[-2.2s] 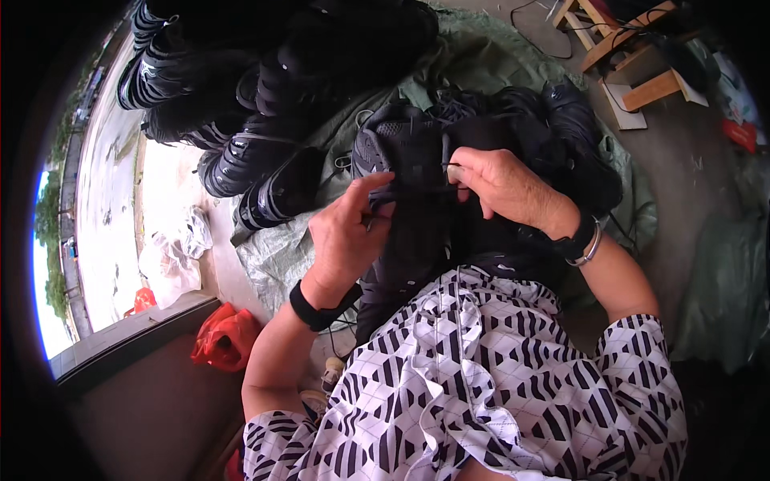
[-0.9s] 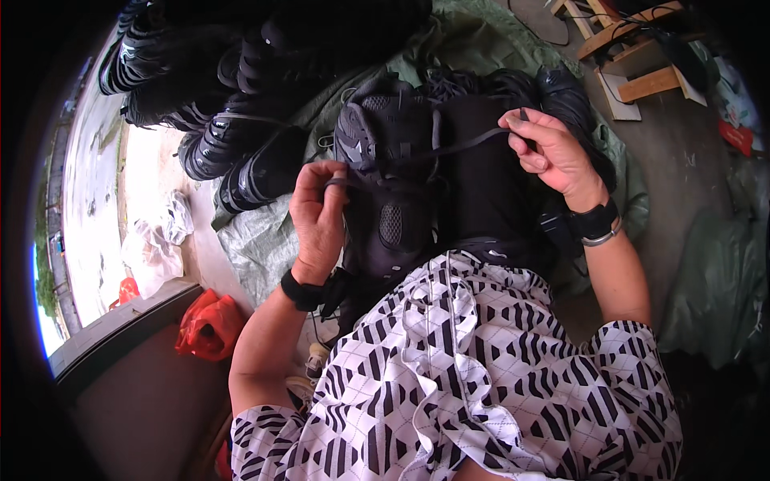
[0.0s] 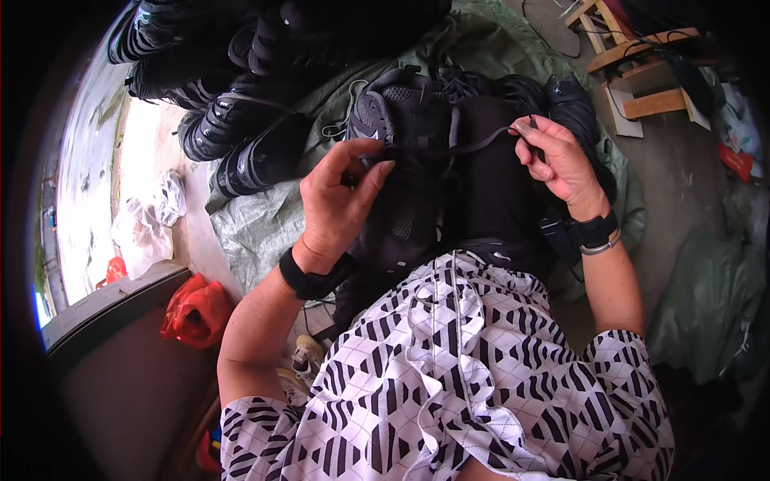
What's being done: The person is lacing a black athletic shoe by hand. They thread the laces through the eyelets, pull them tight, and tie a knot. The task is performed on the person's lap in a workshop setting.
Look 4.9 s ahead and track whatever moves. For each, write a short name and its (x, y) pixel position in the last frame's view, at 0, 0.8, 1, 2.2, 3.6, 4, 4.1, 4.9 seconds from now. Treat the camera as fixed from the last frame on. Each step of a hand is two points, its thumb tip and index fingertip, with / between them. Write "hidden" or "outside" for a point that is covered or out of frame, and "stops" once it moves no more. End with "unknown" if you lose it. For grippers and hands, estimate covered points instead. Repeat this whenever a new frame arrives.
black flat shoelace: (409, 156) (406, 152) (403, 155) (392, 157) (393, 153) (403, 158) stops
left hand: (383, 165)/(377, 149) (367, 155)/(348, 153) (365, 175)/(350, 173) (272, 118)/(267, 114) (215, 135)/(217, 122) (270, 170)/(274, 177) (272, 184)/(275, 198) (325, 163)/(324, 129)
right hand: (522, 123)/(514, 131) (556, 113)/(550, 116) (549, 112)/(534, 128) (447, 178)/(446, 166) (467, 143)/(466, 136) (564, 134)/(542, 144) (556, 158)/(542, 165) (470, 126)/(451, 111)

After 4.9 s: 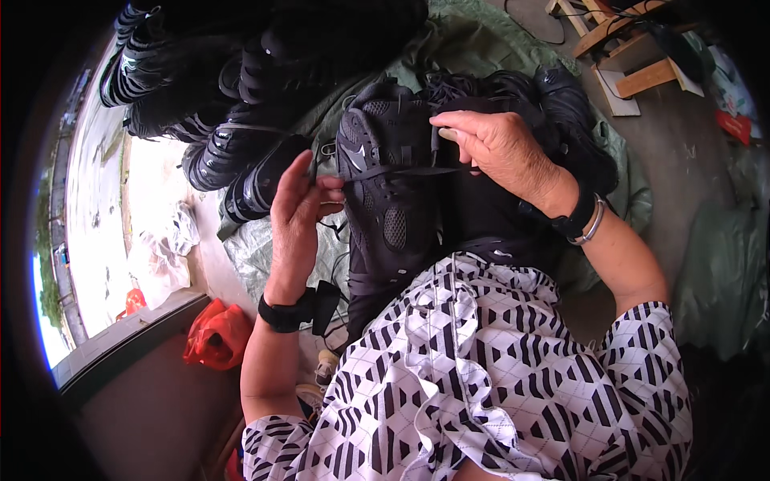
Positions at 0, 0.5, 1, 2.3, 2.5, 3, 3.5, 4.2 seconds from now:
black flat shoelace: (392, 171) (397, 174) (396, 175) (405, 166) (409, 163) (439, 153) (423, 161) (421, 161)
left hand: (320, 184)/(316, 152) (325, 182)/(339, 173) (355, 177)/(359, 189) (378, 184)/(364, 171) (392, 167)/(377, 167) (396, 131)/(392, 130) (370, 151)/(378, 143) (384, 154)/(390, 142)
right hand: (453, 130)/(433, 119) (452, 162)/(457, 164) (441, 174)/(450, 177) (440, 166)/(443, 162) (445, 162)/(444, 162) (463, 59)/(454, 68) (439, 121)/(435, 125) (446, 113)/(436, 113)

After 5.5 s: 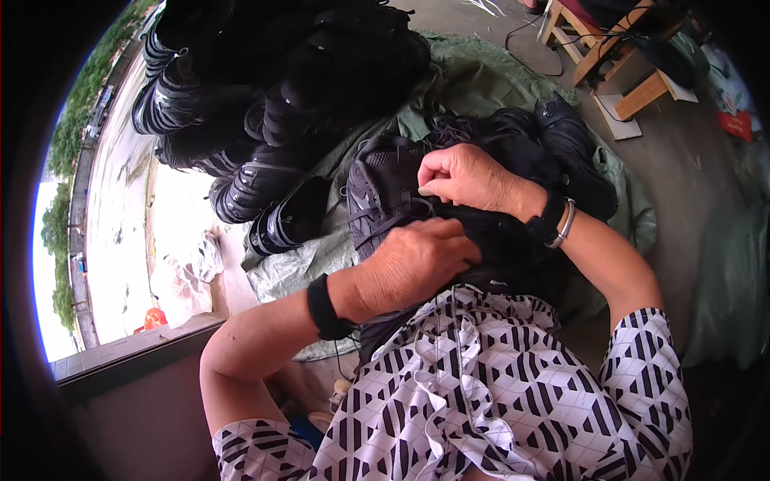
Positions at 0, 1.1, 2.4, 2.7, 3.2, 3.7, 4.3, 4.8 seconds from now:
black athletic shoe: (391, 207) (400, 222) (401, 230) (396, 222) (393, 223) (395, 219) (401, 224) (401, 220)
black flat shoelace: (411, 209) (405, 204) (418, 201) (392, 198) (393, 207) (399, 198) (412, 210) (412, 195)
left hand: (457, 269)/(474, 253) (387, 197)/(389, 189) (392, 208)/(390, 193) (313, 204)/(311, 203) (336, 196)/(359, 208) (149, 240)/(159, 235) (391, 209)/(372, 207) (376, 207)/(366, 193)
right hand: (426, 188)/(429, 186) (420, 191)/(422, 188) (429, 196)/(438, 189) (467, 202)/(474, 199) (463, 126)/(484, 177) (663, 164)/(662, 181) (440, 203)/(441, 190) (494, 159)/(489, 159)

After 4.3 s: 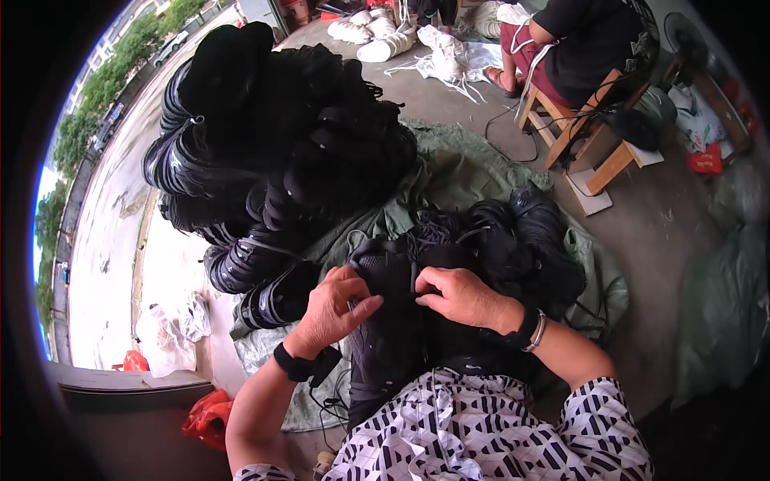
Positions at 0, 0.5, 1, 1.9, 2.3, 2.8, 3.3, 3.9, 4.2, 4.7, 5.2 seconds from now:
black flat shoelace: (397, 307) (398, 293) (386, 296) (388, 302) (386, 302) (385, 301) (382, 303) (383, 304) (370, 296) (385, 299) (382, 301)
left hand: (379, 306)/(363, 303) (366, 302)/(358, 290) (362, 306)/(348, 307) (355, 296)/(355, 303) (354, 296)/(354, 301) (352, 296)/(352, 295) (354, 296)/(353, 296) (351, 298)/(350, 295) (311, 273)/(308, 262) (332, 290)/(337, 287) (334, 291)/(339, 289)
right hand: (421, 300)/(422, 289) (468, 261)/(464, 261) (426, 327)/(424, 314) (426, 313)/(421, 302) (422, 297)/(421, 294) (422, 297)/(419, 292) (401, 320)/(415, 322) (426, 313)/(427, 305) (425, 289)/(431, 286) (436, 306)/(425, 302) (424, 307)/(421, 304)

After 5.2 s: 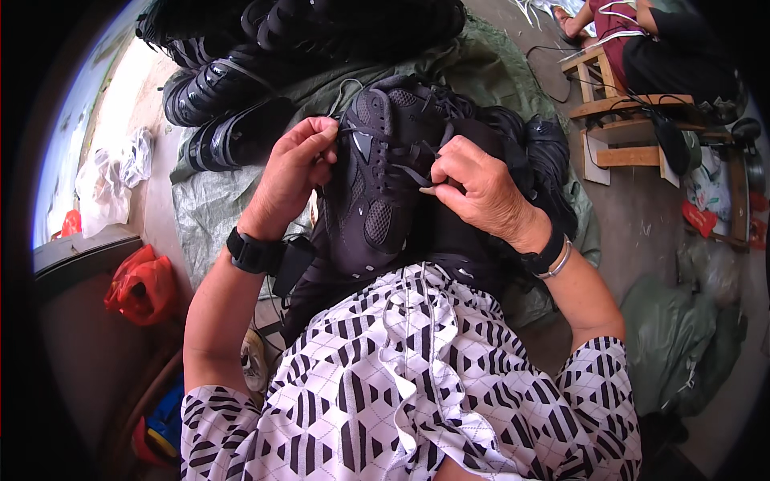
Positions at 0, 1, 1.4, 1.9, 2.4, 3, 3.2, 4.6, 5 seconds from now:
black flat shoelace: (391, 156) (390, 156) (389, 142) (394, 153) (393, 164) (392, 154) (398, 147) (411, 154) (402, 158)
left hand: (328, 125)/(335, 126) (311, 104)/(315, 97) (262, 78)/(269, 67) (354, 139)/(356, 137) (363, 153)/(364, 151) (270, 87)/(279, 71) (238, 66)/(250, 46) (340, 134)/(346, 144) (354, 150)/(352, 163)
right hand: (442, 183)/(445, 177) (435, 190)/(436, 178) (452, 163)/(454, 166) (425, 176)/(435, 164) (423, 198)/(432, 192) (437, 167)/(453, 176) (432, 207)/(449, 212) (498, 161)/(497, 158) (445, 173)/(443, 174)

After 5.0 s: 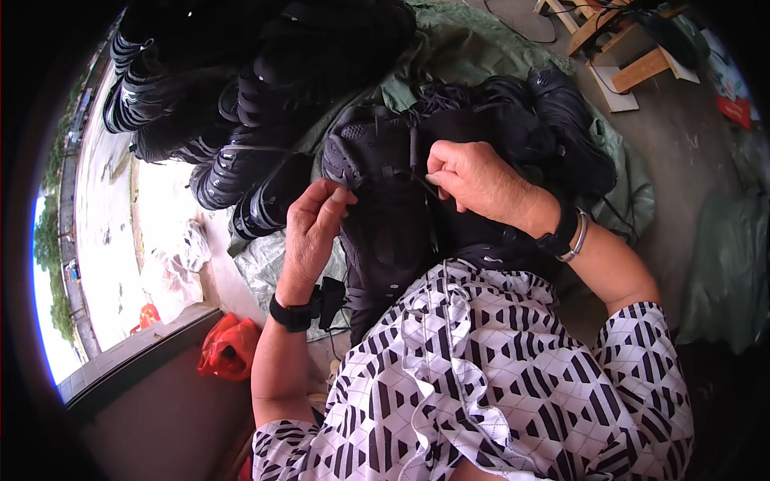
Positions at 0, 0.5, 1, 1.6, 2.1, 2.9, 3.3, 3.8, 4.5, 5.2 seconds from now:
black flat shoelace: (387, 177) (383, 176) (380, 177) (391, 180) (379, 176) (410, 173) (428, 153) (442, 159) (367, 175) (374, 156)
left hand: (342, 189)/(349, 198) (344, 185)/(353, 203) (355, 176)/(350, 181) (343, 195)/(349, 177) (336, 160)/(348, 136) (396, 188)/(395, 177) (412, 199)/(398, 192) (380, 158)/(371, 140) (331, 189)/(332, 179) (360, 191)/(351, 179)
right hand: (434, 173)/(433, 174) (429, 163)/(434, 163) (432, 165)/(425, 160) (427, 174)/(430, 172) (429, 80)/(424, 101) (431, 161)/(435, 147) (571, 2)/(557, 21) unknown

